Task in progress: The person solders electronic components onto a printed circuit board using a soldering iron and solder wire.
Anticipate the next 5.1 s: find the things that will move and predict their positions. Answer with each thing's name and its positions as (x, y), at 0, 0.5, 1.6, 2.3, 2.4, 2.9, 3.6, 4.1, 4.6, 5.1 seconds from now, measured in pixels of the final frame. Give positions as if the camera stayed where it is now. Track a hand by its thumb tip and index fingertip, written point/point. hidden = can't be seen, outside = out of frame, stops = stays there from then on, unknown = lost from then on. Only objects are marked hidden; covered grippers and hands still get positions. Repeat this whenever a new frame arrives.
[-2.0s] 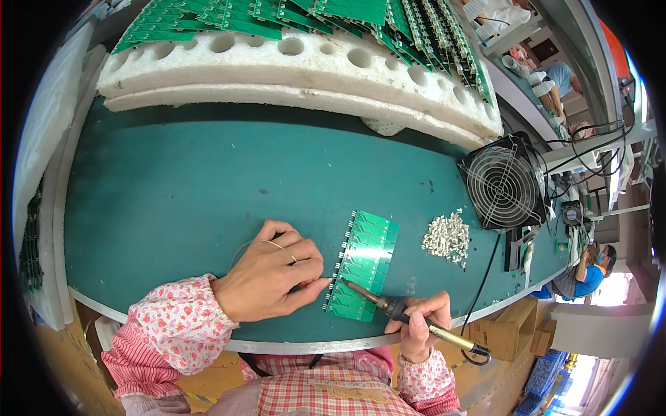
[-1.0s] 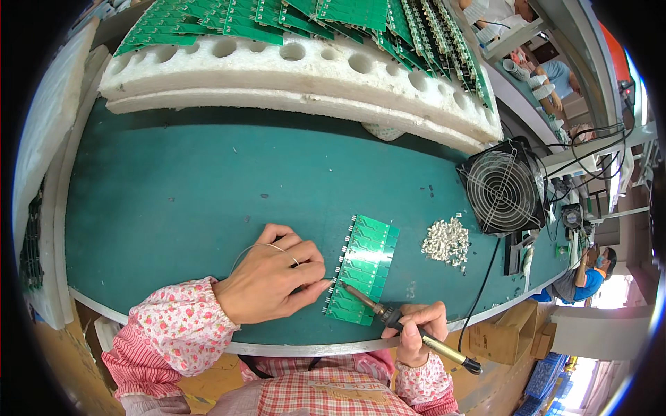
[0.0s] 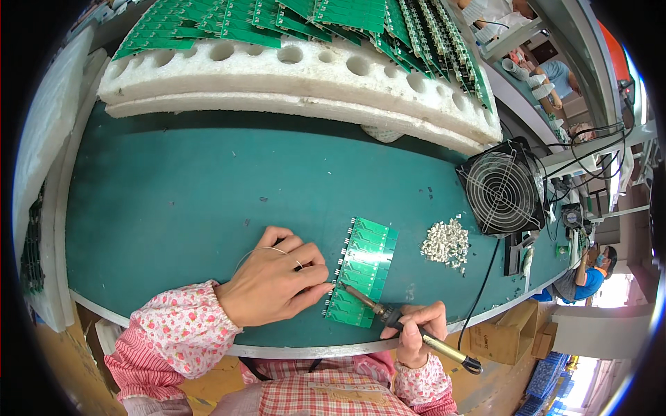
soldering iron: (406, 324) (413, 324) (406, 327) (406, 330) (405, 331) (403, 334) (407, 332) (405, 331) (403, 333) (404, 339)
solder wire: (276, 250) (272, 248) (277, 257) (277, 257) (277, 257) (277, 256) (279, 254) (281, 255) (281, 256) (275, 266)
left hand: (324, 290)/(310, 287) (320, 289)/(307, 286) (317, 299)/(311, 298) (316, 298)/(308, 297) (316, 298)/(308, 298) (319, 299)/(311, 297) (322, 298)/(313, 294) (325, 300)/(319, 294) (323, 300)/(319, 293) (316, 311)/(310, 305)
right hand: (404, 321)/(408, 317) (410, 322)/(414, 317) (416, 323)/(415, 321) (414, 327)/(414, 322) (413, 327)/(414, 323) (409, 333)/(412, 325) (412, 328)/(414, 324) (405, 328)/(410, 322) (407, 330)/(412, 324) (413, 337)/(413, 332)

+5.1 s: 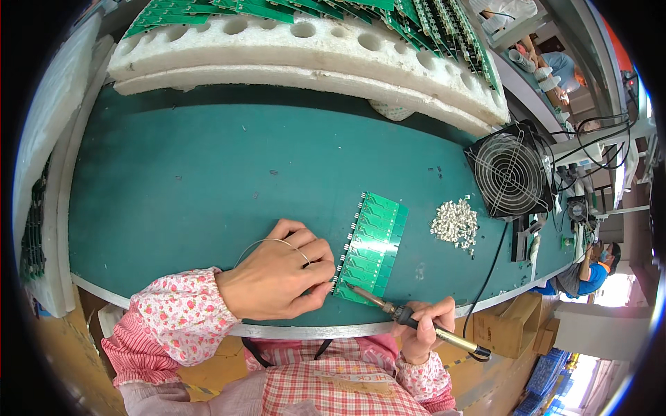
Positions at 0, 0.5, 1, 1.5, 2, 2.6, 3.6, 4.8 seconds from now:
solder wire: (283, 241) (288, 243) (288, 244) (288, 246) (288, 245) (276, 234) (267, 297) (269, 297)
right hand: (424, 317)/(423, 313) (417, 316)/(419, 312) (415, 318)/(417, 312) (412, 322)/(415, 316) (414, 318)/(417, 312) (414, 322)/(419, 314) (417, 319)/(423, 313) (402, 325)/(408, 319)

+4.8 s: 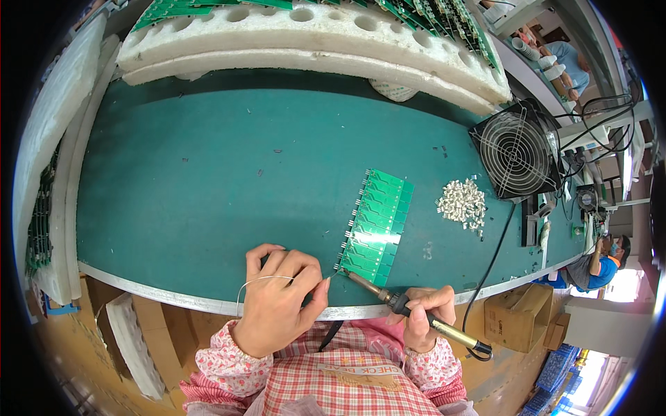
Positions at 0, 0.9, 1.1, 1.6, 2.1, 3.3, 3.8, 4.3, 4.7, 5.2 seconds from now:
soldering iron: (413, 311) (411, 309) (411, 312) (445, 286) (440, 229) (466, 235) stops
solder wire: (273, 277) (276, 275) (275, 274) (269, 272) (258, 252) (295, 174) (295, 175) (299, 178) (302, 178) (317, 178)
green circuit board panel: (375, 227) (375, 227) (375, 227) (375, 227) (385, 207) (401, 212) (401, 210) (402, 211) (403, 211) (404, 217)
left hand: (318, 282)/(313, 286) (322, 281)/(314, 284) (321, 280)/(314, 284) (315, 276)/(306, 282) (284, 262)/(310, 285) (327, 215)/(326, 195) (322, 213)/(324, 197) (326, 214)/(330, 199) (331, 215)/(334, 201) (341, 215)/(342, 212)
right hand: (410, 307)/(416, 301) (408, 305)/(415, 301) (406, 308)/(414, 302) (438, 287)/(439, 278) (411, 221)/(453, 187) (439, 239)/(461, 220) (437, 238)/(455, 218) (438, 237)/(456, 218) (441, 235)/(455, 216) (447, 233)/(459, 215)

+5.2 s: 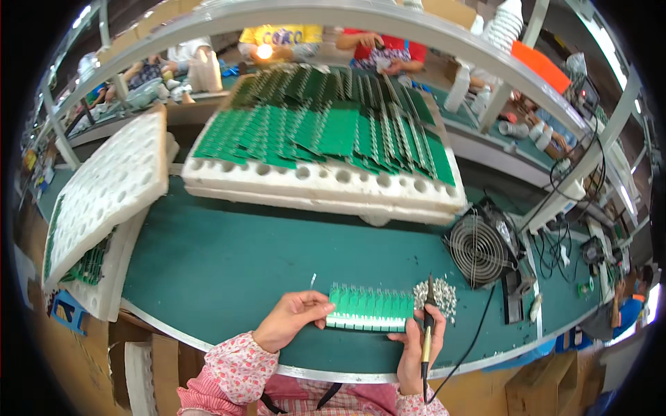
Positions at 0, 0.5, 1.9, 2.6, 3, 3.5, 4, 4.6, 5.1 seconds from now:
soldering iron: (429, 320) (423, 334) (426, 309) (423, 334) (415, 346) (395, 331) (406, 336) (406, 350) (407, 352)
solder wire: (312, 283) hidden hidden hidden hidden (272, 296) (291, 298) (291, 315) (284, 312)
green circuit board panel: (369, 309) (313, 118) (334, 131) stops
green circuit board panel: hidden hidden (51, 253) (52, 261) (94, 271) (324, 326) (339, 330) (341, 344) (342, 342)
left hand: (327, 308)/(330, 307) (287, 146)/(289, 149) (55, 263)/(44, 283) (46, 273)/(48, 277) (82, 300)/(84, 295) (283, 330)/(283, 316) (298, 331)/(298, 319) (302, 345)/(306, 333) (304, 347)/(301, 327)
right hand: (411, 320)/(425, 306) (406, 337)/(417, 322) (407, 330)/(417, 316) (409, 334)/(418, 318) (398, 339)/(405, 323) (371, 333)/(384, 313) (382, 339)/(396, 327) (379, 358)/(394, 345) (381, 358)/(397, 346)

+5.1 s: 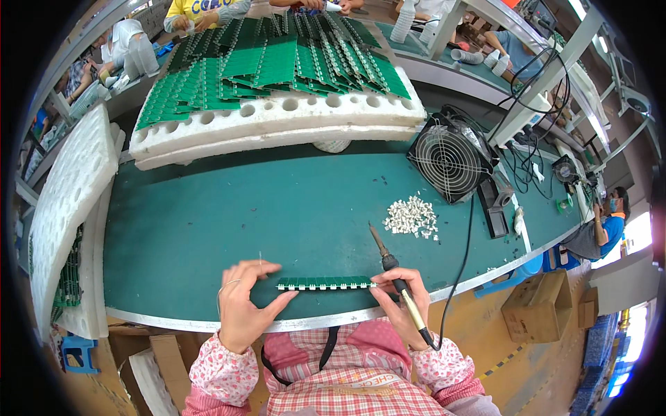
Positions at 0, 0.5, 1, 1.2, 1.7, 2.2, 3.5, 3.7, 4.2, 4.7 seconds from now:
soldering iron: (398, 280) (388, 283) (443, 302) (451, 317) (444, 316) (439, 305) (440, 299) (440, 301) (386, 274) (384, 278)
solder wire: (259, 263) (306, 271) (300, 287) (299, 289) (299, 291) (299, 321) (300, 329) (299, 331) (304, 272) (285, 277)
green circuit board panel: (327, 283) (320, 282) (318, 287) (318, 287) (317, 288) (317, 294) (317, 296) (316, 296) (318, 275) (319, 283)
left hand: (288, 297)/(280, 274) (356, 293)/(354, 266) (354, 297)/(350, 283) (354, 299)/(350, 284) (354, 301)/(351, 287) (350, 310)/(349, 300) (352, 315)/(351, 305) (352, 314)/(350, 305) (355, 282)/(354, 260) (342, 287)/(340, 265)
right hand: (372, 291)/(385, 274) (364, 296)/(376, 277) (428, 307)/(436, 292) (447, 327)/(449, 309) (442, 333)/(446, 310) (432, 301)/(430, 301) (435, 295)/(431, 295) (434, 297)/(431, 297) (363, 288)/(372, 271) (365, 290)/(369, 279)

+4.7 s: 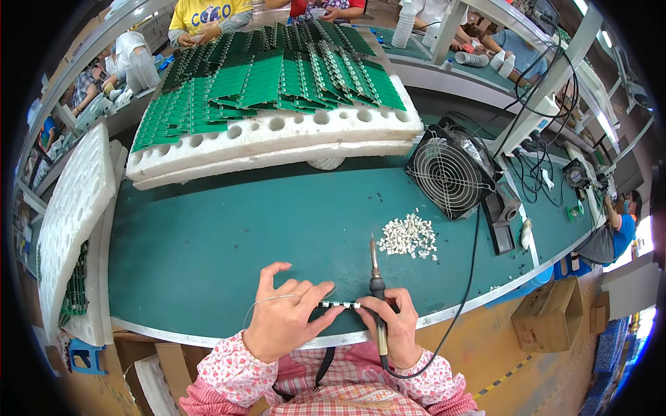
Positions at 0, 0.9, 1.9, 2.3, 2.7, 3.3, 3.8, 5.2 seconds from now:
soldering iron: (379, 300) (380, 303) (382, 302) (383, 302) (383, 301) (384, 302) (403, 296) (399, 313)
solder wire: (277, 297) (250, 301) (234, 296) (239, 298) (238, 300) (219, 306) (239, 309) (250, 352)
green circuit board panel: (311, 304) (314, 308) (314, 307) (316, 308) (317, 308) (317, 309) (336, 307) (337, 317)
left hand: (334, 309)/(330, 288) (308, 313)/(301, 292) (295, 313)/(281, 292) (304, 317)/(287, 296) (304, 318)/(288, 299) (273, 315)/(273, 305) (288, 319)/(292, 313) (295, 344)/(301, 330)

